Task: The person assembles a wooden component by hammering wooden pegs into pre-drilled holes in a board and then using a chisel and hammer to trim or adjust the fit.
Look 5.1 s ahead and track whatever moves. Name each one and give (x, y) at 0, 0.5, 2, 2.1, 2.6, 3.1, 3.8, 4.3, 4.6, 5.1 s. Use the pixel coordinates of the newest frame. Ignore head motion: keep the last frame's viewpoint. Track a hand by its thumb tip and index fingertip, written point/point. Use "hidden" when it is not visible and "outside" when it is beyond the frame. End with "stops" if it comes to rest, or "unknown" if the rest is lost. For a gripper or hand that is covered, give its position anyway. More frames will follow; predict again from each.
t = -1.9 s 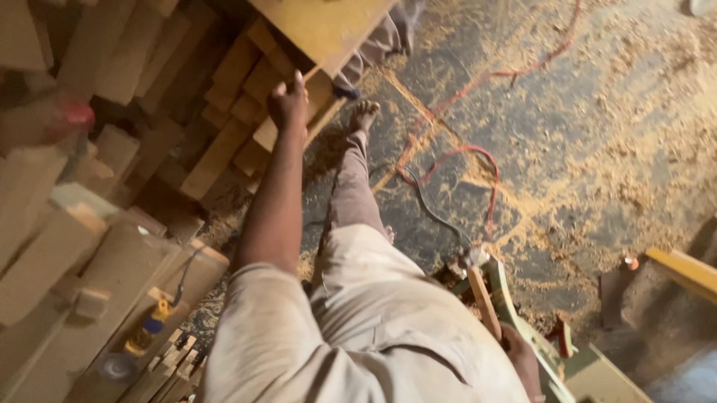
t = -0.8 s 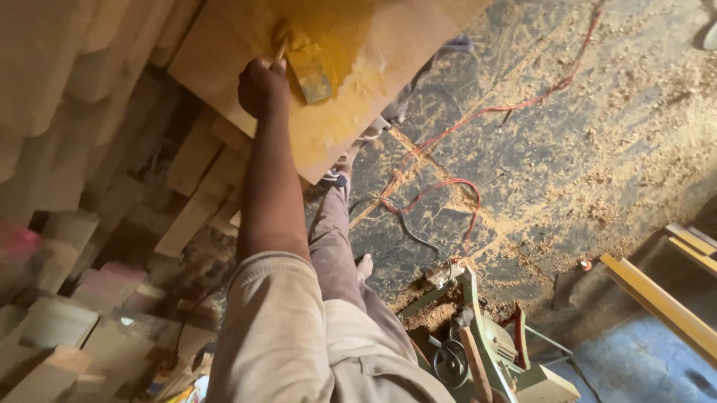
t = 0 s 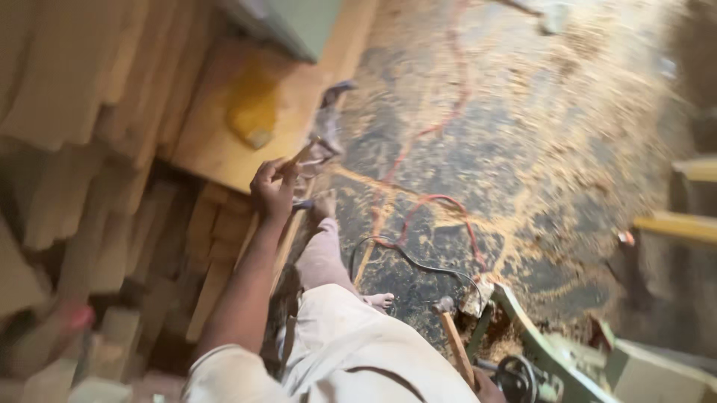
ball-peen hammer with wooden handle: (455, 341) outside outside outside outside outside outside outside outside outside
small wooden peg: (300, 154) (574, 324) outside outside outside outside outside outside stops
left hand: (296, 168)/(287, 164) (581, 292)/(576, 286) outside outside outside outside outside outside outside outside
right hand: (458, 349)/(468, 337) outside outside outside outside outside outside outside outside outside

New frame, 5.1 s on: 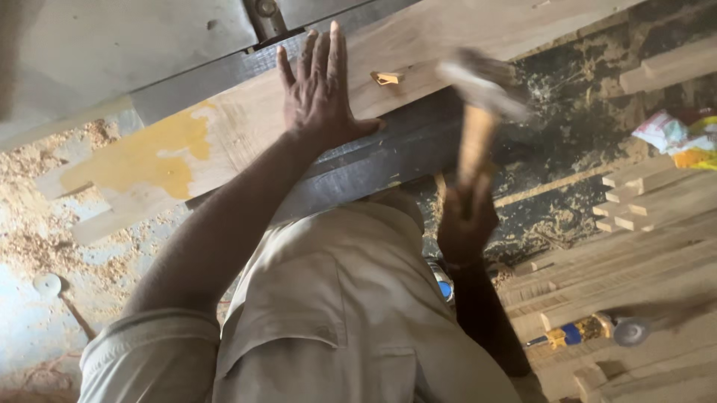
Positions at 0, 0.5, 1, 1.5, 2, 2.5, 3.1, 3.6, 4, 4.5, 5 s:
ball-peen hammer with wooden handle: (476, 132) (518, 151) (578, 204) (434, 127) (449, 125) (556, 166) (429, 119) (478, 132) (504, 139) (528, 57) (450, 133)
left hand: (381, 130)/(335, 29) (381, 132)/(335, 31) (379, 131)/(334, 30) (380, 129)/(335, 28) (379, 130)/(337, 30) (380, 130)/(334, 28) (379, 132)/(333, 32) (377, 131)/(330, 30) (376, 129)/(329, 28) (382, 140)/(336, 36) (376, 139)/(324, 50)
right hand: (447, 196)/(473, 172) (464, 208)/(495, 184) (461, 197)/(481, 189) (432, 190)/(459, 169) (446, 191)/(469, 174) (468, 193)/(497, 183) (426, 178)/(454, 155) (445, 185)/(477, 169) (456, 189)/(488, 171) (507, 154)/(541, 110) (490, 184)/(515, 138)

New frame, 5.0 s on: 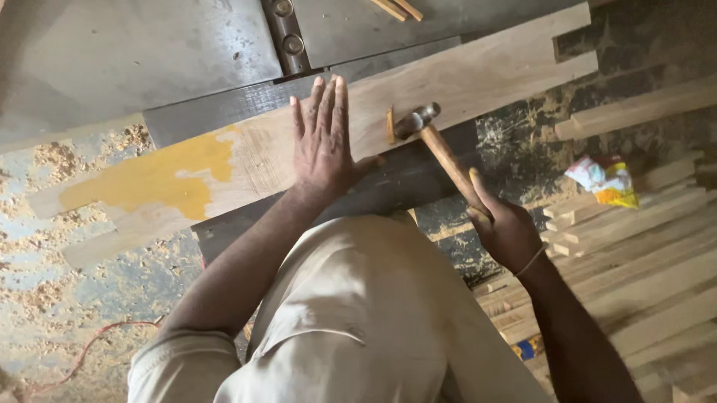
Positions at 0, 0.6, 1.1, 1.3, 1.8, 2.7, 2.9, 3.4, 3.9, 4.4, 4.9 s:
ball-peen hammer with wooden handle: (445, 158) (487, 156) (492, 151) (497, 154) (487, 154) (492, 135) (458, 140) (466, 128) (445, 135) (455, 137) (484, 130)
small wooden peg: (390, 124) (358, 68) (376, 88) (384, 96) (404, 117) (398, 107) (397, 109) (395, 115) (423, 95) stops
left hand: (380, 163)/(338, 81) (360, 72)/(347, 86) (394, 152)/(382, 133) (336, 72)/(336, 87) (402, 121)/(403, 113) (404, 112)/(393, 109) (401, 113)/(393, 107) (402, 119)/(396, 112) (404, 145)/(370, 59) (415, 139)/(384, 52) (417, 141)/(387, 55)
right hand: (482, 203)/(501, 164) (501, 203)/(503, 164) (510, 194)/(501, 160) (510, 196)/(503, 160) (504, 197)/(495, 165) (506, 187)/(522, 150) (492, 179)/(502, 148) (484, 175)/(498, 142) (460, 202)/(469, 188) (448, 206)/(461, 187) (450, 200)/(467, 183)

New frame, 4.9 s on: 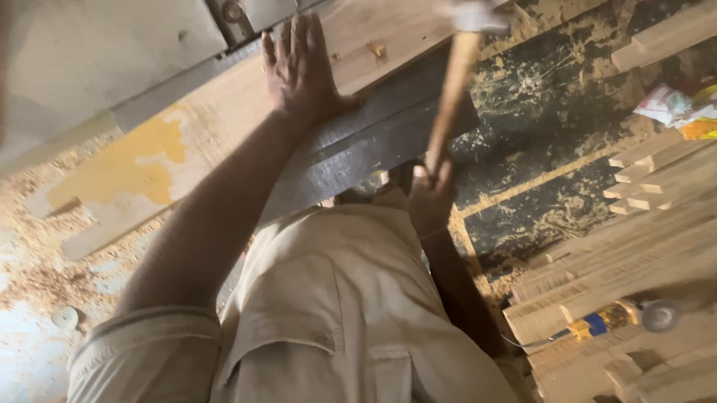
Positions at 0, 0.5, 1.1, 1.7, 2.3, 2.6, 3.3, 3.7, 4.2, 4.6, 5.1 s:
ball-peen hammer with wooden handle: (454, 84) (487, 88) (601, 275) (590, 189) (502, 155) (490, 122) (439, 138) (435, 140) (416, 120) (363, 132) (319, 134)
small wooden peg: (378, 50) (378, 50) (378, 50) (378, 50) (351, 68) hidden hidden hidden (273, 239) (254, 256) (223, 281)
left hand: (362, 104)/(308, 11) (366, 100)/(309, 4) (368, 101)/(313, 6) (386, 93)/(362, 17) (371, 96)/(352, 74) (384, 93)/(365, 51) (286, 225)/(280, 222) (297, 213)/(307, 203) (307, 214)/(293, 209) (305, 214)/(286, 202) (329, 292)/(313, 291)
right hand: (420, 169)/(443, 149) (425, 174)/(453, 162) (479, 203)/(511, 190) (479, 216)/(506, 209) (468, 227)/(486, 210) (475, 208)/(492, 182) (483, 185)/(486, 179) (464, 186)/(470, 167) (478, 157)/(489, 132) (452, 137)/(453, 106) (407, 119)/(403, 99)

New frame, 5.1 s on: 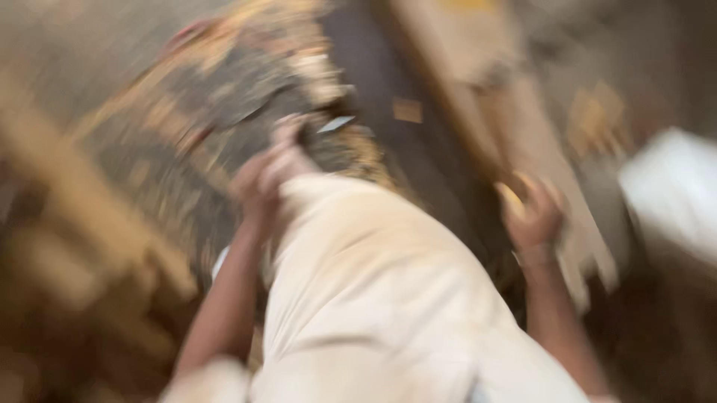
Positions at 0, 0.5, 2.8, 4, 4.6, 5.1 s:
ball-peen hammer with wooden handle: (501, 132) (466, 124) stops
long wooden peg: hidden hidden (443, 87) (469, 76) (470, 93) (468, 83)
chisel with blue-ringed wooden handle: hidden (677, 68) hidden (613, 79) (609, 74) (682, 81)
left hand: (278, 174)/(271, 157) (256, 174)/(247, 162) (443, 93)/(451, 61) (463, 85)/(469, 70) (465, 99)/(471, 79) (461, 96)/(469, 77)
right hand: (502, 189)/(517, 180) (617, 130)/(623, 125) unknown

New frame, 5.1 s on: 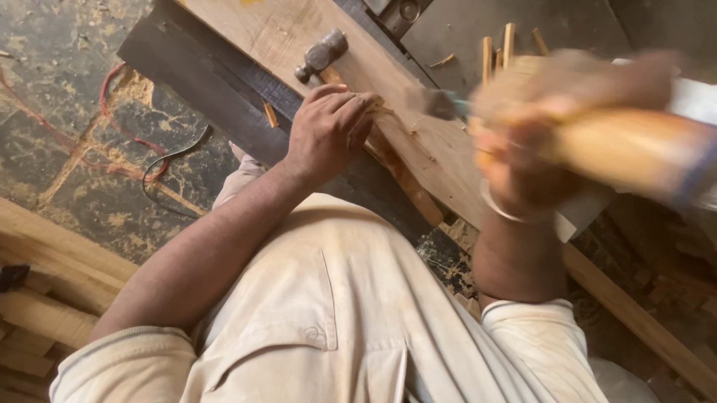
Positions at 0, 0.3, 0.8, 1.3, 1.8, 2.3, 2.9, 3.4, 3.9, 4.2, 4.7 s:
ball-peen hammer with wooden handle: (379, 143) (379, 143) (379, 143) (379, 143) (379, 143) (379, 143) (379, 143) (322, 121) (295, 111) (222, 54) outside
long wooden peg: (379, 105) (378, 113) (391, 109) (392, 105) (399, 108) (399, 112) (296, 100) outside outside outside (236, 4)
chisel with blue-ringed wooden handle: (549, 134) (537, 139) (492, 110) (504, 139) (507, 147) (490, 141) (417, 96) (443, 151) stops
left hand: (374, 118)/(378, 99) (377, 120)/(378, 104) (379, 115)/(380, 98) (381, 127)/(390, 109) (386, 134)/(394, 118) (382, 135)/(392, 121) (273, 88)/(282, 74) outside outside outside (218, 20)/outside
right hand: (488, 125)/(533, 99) (476, 113)/(515, 95) (449, 87)/(487, 75) (450, 81)/(488, 72) (448, 109)/(483, 106) (439, 97)/(472, 89) (392, 113)/(427, 89) (365, 178)/(390, 158) (339, 196)/(348, 195) (301, 171)/(322, 161) (274, 135)/(294, 118)

